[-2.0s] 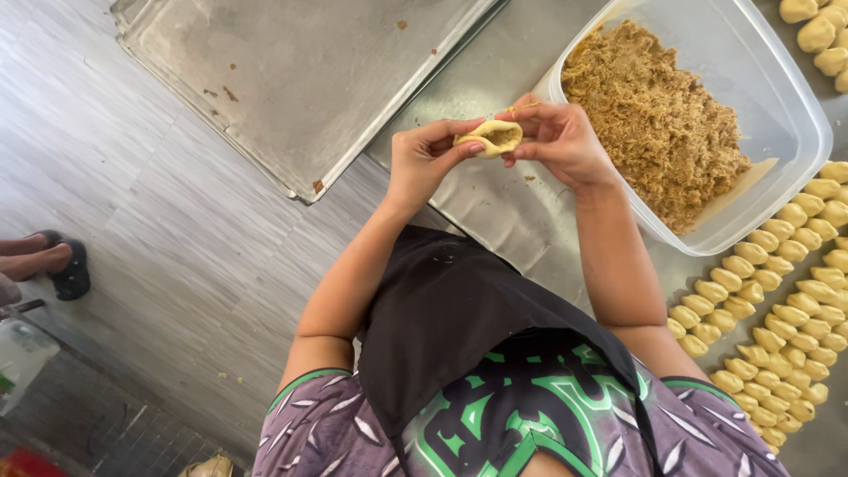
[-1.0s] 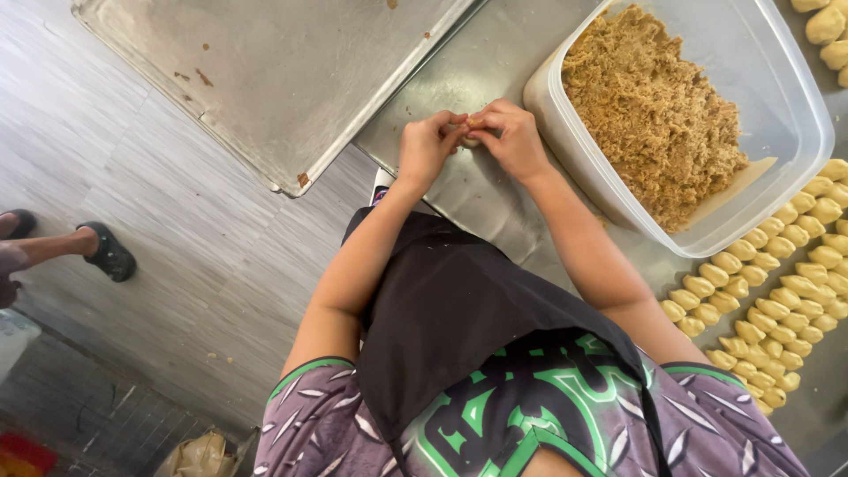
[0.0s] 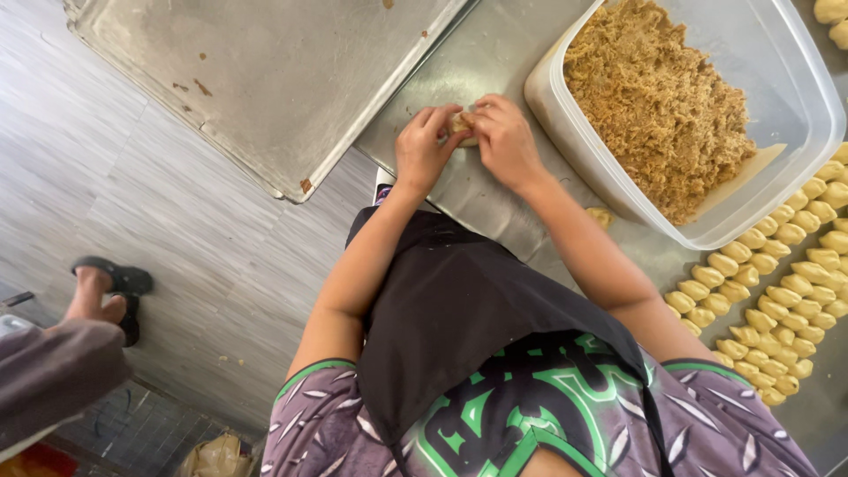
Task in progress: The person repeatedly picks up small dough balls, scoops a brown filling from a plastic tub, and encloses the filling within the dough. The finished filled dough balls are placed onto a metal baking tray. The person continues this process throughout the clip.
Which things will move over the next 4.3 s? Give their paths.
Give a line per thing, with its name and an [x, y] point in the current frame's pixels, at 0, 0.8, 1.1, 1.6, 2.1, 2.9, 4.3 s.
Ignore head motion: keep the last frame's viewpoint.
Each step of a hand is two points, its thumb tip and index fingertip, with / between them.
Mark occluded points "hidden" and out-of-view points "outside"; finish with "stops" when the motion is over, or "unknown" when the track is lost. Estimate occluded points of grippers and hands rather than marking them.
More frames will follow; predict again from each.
yellow dough ball: [462, 127] [453, 120] outside outside outside stops
yellow dough ball: [599, 217] [599, 217] [599, 217] [599, 217] [599, 217] [581, 225] [629, 18]
left hand: [467, 133]/[458, 117] [427, 112]/[432, 101] [378, 53]/[384, 42] outside [469, 8]/[490, 3] [621, 223]/[645, 205] outside
right hand: [477, 132]/[467, 117] [459, 131]/[452, 104] outside outside [485, 98]/[490, 90] [599, 241]/[605, 223] [611, 23]/outside

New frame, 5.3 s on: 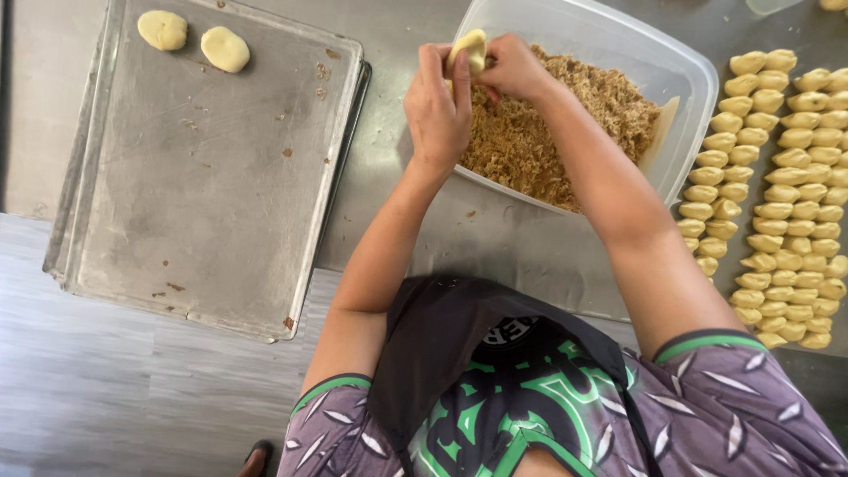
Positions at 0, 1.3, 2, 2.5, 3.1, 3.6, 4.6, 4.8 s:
yellow dough ball: [468, 53] [508, 62] [509, 64] [532, 97] stops
left hand: [465, 53]/[454, 55] [513, 85]/[496, 31] [516, 79]/[517, 49] [529, 103]/[534, 70] [522, 94]/[529, 64] [524, 98]/[530, 68] [520, 91]/[526, 76] [522, 92]/[530, 77]
right hand: [472, 75]/[475, 79] [525, 83]/[521, 46] [516, 78]/[524, 68] [537, 112]/[540, 79] [562, 121]/[547, 77] [563, 99]/[568, 78] [556, 101]/[562, 95] [576, 86]/[576, 84]

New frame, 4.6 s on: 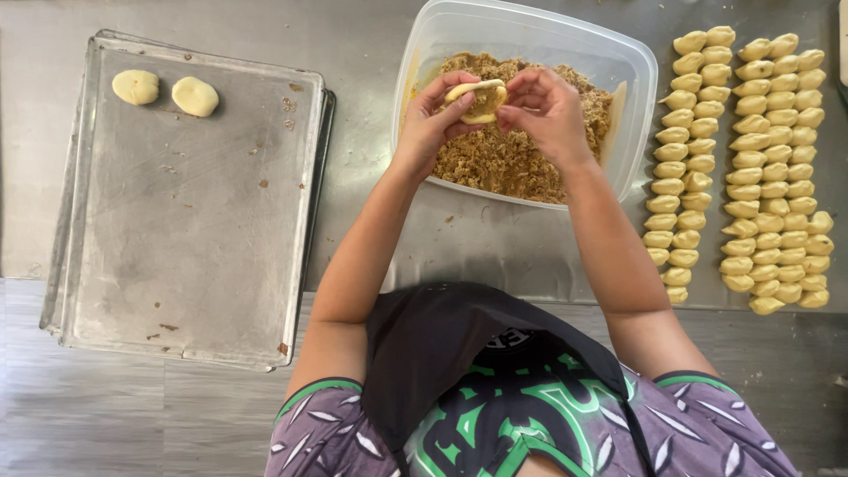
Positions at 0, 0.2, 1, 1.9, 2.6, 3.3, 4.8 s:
yellow dough ball: [477, 102] [481, 102] [462, 176] [382, 223] [387, 235] [384, 234] [258, 111]
left hand: [469, 94]/[474, 79] [472, 95]/[477, 80] [445, 181]/[455, 157] [386, 232]/[365, 211] [382, 234]/[375, 230] [373, 256]/[373, 237] [413, 191]/[410, 168]
right hand: [507, 100]/[511, 93] [524, 83]/[524, 81] [460, 176]/[470, 168] [398, 243]/[371, 213] [388, 236]/[377, 230] [396, 244]/[387, 237] [419, 178]/[418, 168]

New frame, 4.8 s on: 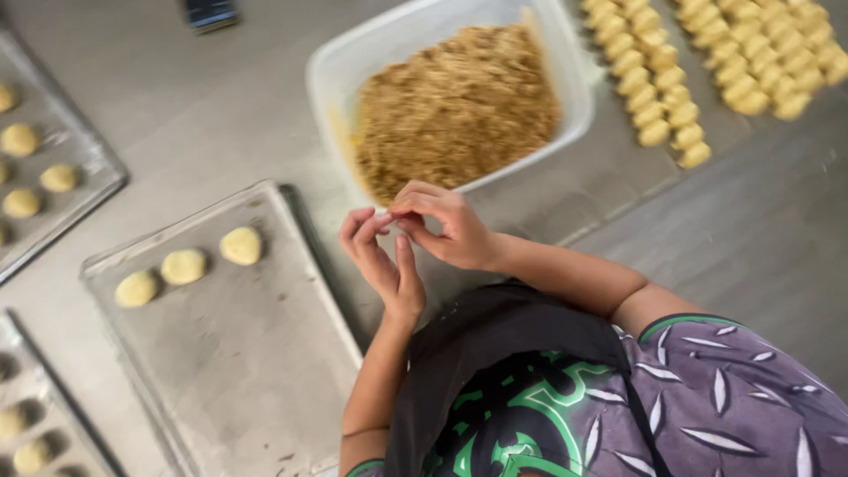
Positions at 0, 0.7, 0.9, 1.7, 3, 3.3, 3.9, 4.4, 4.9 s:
yellow dough ball: [653, 134] [637, 131] [646, 125] [337, 127] [359, 104] [386, 105] [392, 121] [411, 131] [428, 128]
left hand: [402, 233]/[386, 217] [633, 157]/[639, 127] [651, 137]/[635, 111] [343, 129]/[333, 130] [362, 110]/[346, 106] [377, 102]/[374, 99] [384, 132]/[371, 98] [410, 128]/[397, 106] [411, 141]/[414, 116]
right hand: [400, 220]/[393, 214] [644, 136]/[643, 127] [659, 124]/[654, 114] [410, 138]/[380, 120] [436, 177]/[402, 182] [432, 94]/[403, 63] [419, 118]/[384, 116] [430, 118]/[409, 108] [433, 119]/[426, 110]

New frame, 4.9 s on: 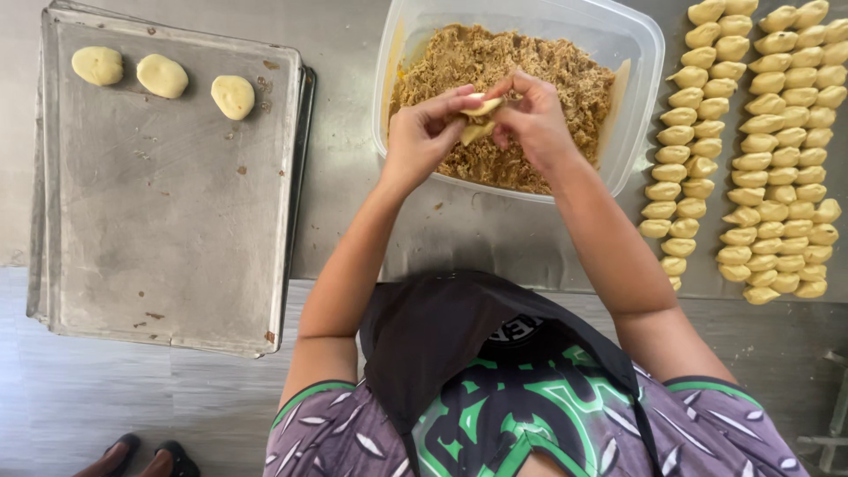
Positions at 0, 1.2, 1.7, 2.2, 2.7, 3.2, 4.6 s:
yellow dough ball: [478, 117] [435, 197] [377, 220] [382, 216] [372, 211] [370, 213] [204, 111]
left hand: [455, 118]/[473, 98] [413, 211]/[413, 199] [375, 247]/[348, 213] [364, 227]/[360, 223] [365, 232]/[362, 230] [376, 256]/[359, 228] [119, 126]/[69, 87]
right hand: [487, 112]/[487, 100] [444, 205]/[432, 196] [384, 247]/[356, 226] [368, 223]/[363, 222] [374, 223]/[373, 218] [385, 261]/[365, 221] [111, 119]/[88, 98]

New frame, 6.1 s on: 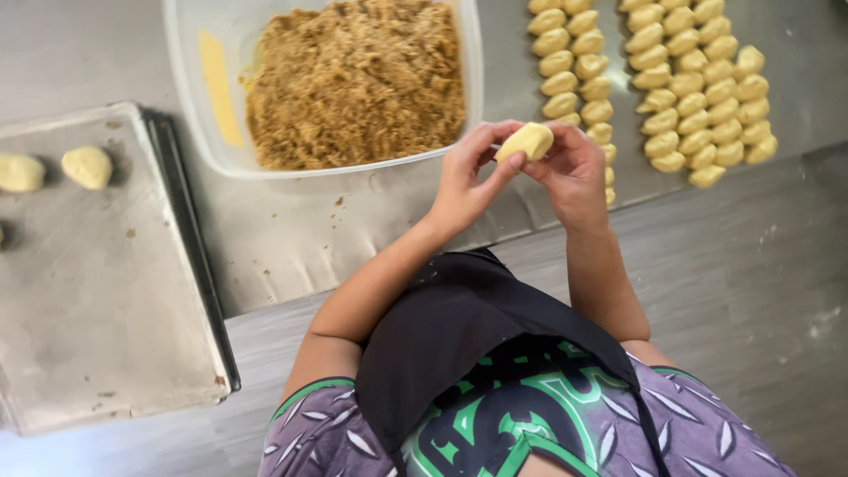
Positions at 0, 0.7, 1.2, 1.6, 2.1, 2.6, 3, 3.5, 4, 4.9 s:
yellow dough ball: [526, 143] [204, 41] [211, 21] [217, 28] [224, 39] [279, 43] [246, 45] [275, 61] [278, 66] [237, 185]
left hand: [522, 160]/[519, 132] [214, 39]/[202, 44] [218, 19]/[199, 18] [225, 26]/[207, 27] [213, 29]/[202, 24] [260, 38]/[268, 24] [233, 39]/[238, 26] [273, 57]/[276, 31] [267, 68]/[269, 36] [240, 206]/[205, 176]
right hand: [524, 164]/[534, 135] [290, 63]/[266, 15] [305, 90]/[300, 46] [266, 87]/[272, 83] [300, 115]/[310, 106] [297, 49]/[294, 36] [275, 54]/[242, 24] [285, 49]/[279, 54] [294, 57]/[281, 41] [247, 183]/[221, 170]

